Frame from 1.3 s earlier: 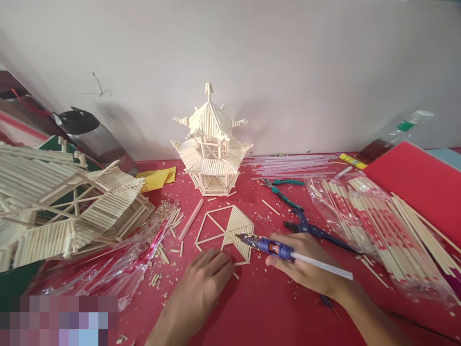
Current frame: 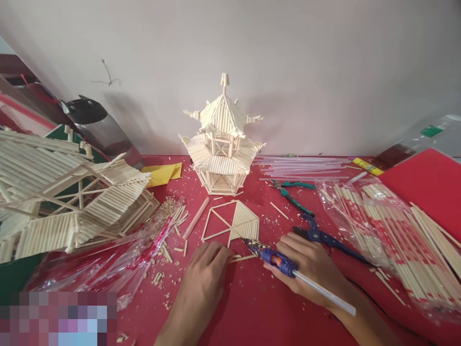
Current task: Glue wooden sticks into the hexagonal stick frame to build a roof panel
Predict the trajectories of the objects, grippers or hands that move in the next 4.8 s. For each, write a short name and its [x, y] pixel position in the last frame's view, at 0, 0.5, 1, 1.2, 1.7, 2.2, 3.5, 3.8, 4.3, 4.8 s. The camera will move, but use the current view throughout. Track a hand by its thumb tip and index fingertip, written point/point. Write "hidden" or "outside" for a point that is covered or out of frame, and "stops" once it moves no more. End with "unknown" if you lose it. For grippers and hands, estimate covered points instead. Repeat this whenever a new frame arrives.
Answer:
blue hot glue gun: [279, 261] [281, 263] [280, 259] [273, 261] [270, 263] [271, 264] [299, 209] [276, 196] stops
left hand: [220, 261]/[233, 259] [219, 262]/[233, 260] [219, 261]/[231, 261] [218, 263]/[231, 264] [218, 264]/[231, 265] [217, 264]/[231, 264] [224, 245]/[231, 248] [227, 243]/[234, 248] [226, 243]/[234, 246] [222, 246]/[228, 241]
right hand: [267, 258]/[283, 265] [268, 263]/[284, 267] [265, 260]/[276, 267] [258, 260]/[273, 267] [256, 260]/[270, 266] [257, 260]/[272, 266] [291, 223]/[298, 233] [281, 209]/[288, 210] [272, 214]/[275, 210] [240, 239]/[234, 231]

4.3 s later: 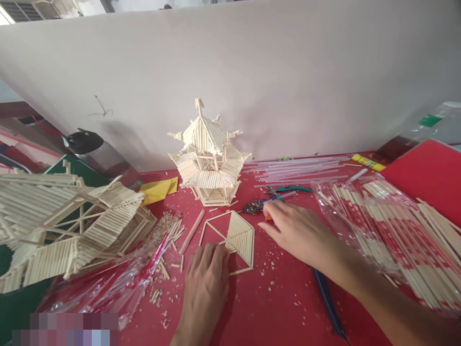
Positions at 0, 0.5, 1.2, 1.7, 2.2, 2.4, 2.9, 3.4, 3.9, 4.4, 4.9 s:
left hand: [221, 257]/[229, 259] [217, 259]/[223, 254] [219, 254]/[222, 256] [207, 250]/[211, 250] [211, 257]/[215, 269] [184, 249]/[188, 258] [180, 250]/[185, 243] [228, 251]/[230, 241] [227, 250]/[229, 245] [227, 252]/[228, 242] [226, 252]/[230, 248]
right hand: [264, 223]/[268, 219] [235, 251]/[228, 244] [233, 250]/[229, 245] [233, 251]/[228, 244] [229, 251]/[228, 245] [232, 251]/[228, 244] [242, 248]/[232, 247] [244, 251]/[237, 253] [248, 258]/[251, 264] [247, 251]/[245, 250] [243, 254]/[250, 264]

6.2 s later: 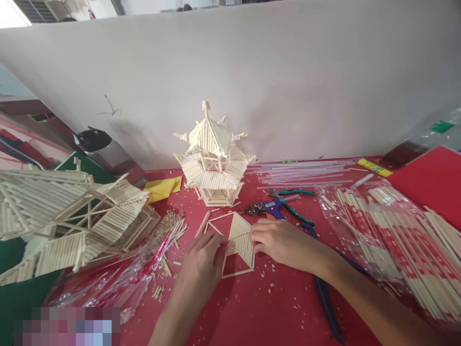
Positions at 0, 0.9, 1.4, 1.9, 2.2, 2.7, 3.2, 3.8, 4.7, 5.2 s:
hexagonal stick frame: [228, 241] [231, 245] [232, 252] [232, 252] [232, 252] [234, 253] [233, 253] [233, 255] [233, 261] [233, 261]
short wooden stick: [229, 252] [236, 253] [237, 262] [237, 262] hidden hidden hidden hidden hidden hidden
left hand: [222, 246]/[228, 247] [221, 240]/[231, 242] [172, 229]/[174, 224] [200, 242]/[214, 231] [222, 256]/[245, 242] [217, 259]/[238, 249] [221, 265]/[241, 245] [225, 261]/[242, 246] [242, 279]/[240, 275] [231, 271]/[236, 269]
right hand: [253, 247]/[260, 253] [257, 259]/[262, 262] [260, 267]/[270, 271] unknown

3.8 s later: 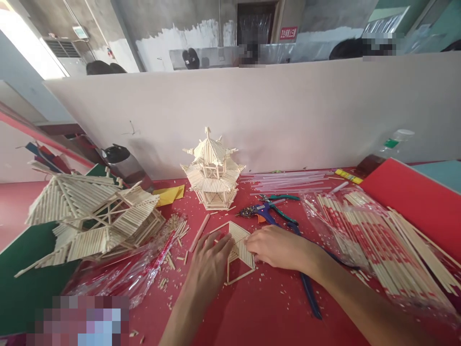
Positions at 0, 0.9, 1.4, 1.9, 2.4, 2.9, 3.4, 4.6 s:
hexagonal stick frame: [229, 250] [228, 254] [228, 254] [228, 254] [229, 255] [230, 255] [239, 256] [249, 251]
left hand: [221, 255]/[237, 242] [234, 260]/[233, 259] [226, 254]/[230, 255] [179, 235]/[184, 235] [195, 243]/[203, 232] [206, 244]/[210, 231] [215, 241]/[214, 232] [215, 243]/[211, 255]
right hand: [257, 256]/[258, 258] [229, 252]/[233, 259] [241, 262]/[232, 264] [255, 246]/[260, 246] [251, 246]/[240, 238] [252, 245]/[246, 242] [256, 238]/[251, 228] [271, 230]/[266, 221]

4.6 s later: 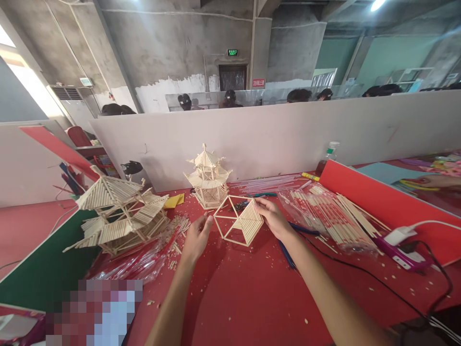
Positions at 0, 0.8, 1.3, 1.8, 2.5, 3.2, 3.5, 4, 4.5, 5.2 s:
hexagonal stick frame: [238, 219] [238, 233] [226, 237] [225, 238] [229, 240] stops
short wooden stick: hidden hidden hidden [198, 219] [225, 223] [229, 232] [230, 232] [225, 234] [229, 228] [225, 235]
left hand: [214, 217]/[211, 230] [187, 228]/[188, 228] [176, 248]/[178, 240] [202, 223]/[201, 224] [223, 224]/[223, 225] [229, 234]/[226, 237] [229, 234]/[226, 238] [220, 225]/[219, 231] [227, 229]/[226, 231] [221, 229]/[222, 233]
right hand: [252, 205]/[249, 203] [246, 213]/[245, 209] [240, 228]/[235, 223] [238, 224]/[234, 225] [231, 224]/[231, 226] [232, 228]/[231, 231] [232, 230]/[232, 232] [233, 227]/[233, 229] stops

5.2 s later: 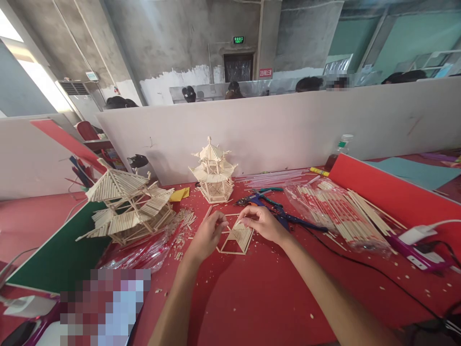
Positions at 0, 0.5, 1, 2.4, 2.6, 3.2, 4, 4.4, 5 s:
long blue-handled cutters: [285, 219] [285, 219] [285, 219] [285, 219] [285, 219] [285, 219] [288, 233] [284, 239] hidden
short wooden stick: [230, 229] [236, 222] [236, 222] [231, 215] [234, 219] [233, 227] [234, 228] [234, 229] [228, 215]
left hand: [227, 222]/[227, 227] [233, 223]/[233, 227] [231, 229]/[233, 233] [233, 216]/[234, 217] [231, 214]/[230, 220] [235, 219]/[234, 223] [236, 221]/[235, 227] [237, 222]/[236, 227] [232, 218]/[230, 216]
right hand: [239, 219]/[239, 221] [239, 219]/[239, 220] [237, 223]/[237, 221] [232, 219]/[237, 220] [236, 217]/[238, 218] [272, 214]/[270, 209] [275, 225]/[278, 215] [275, 233]/[274, 218] unknown

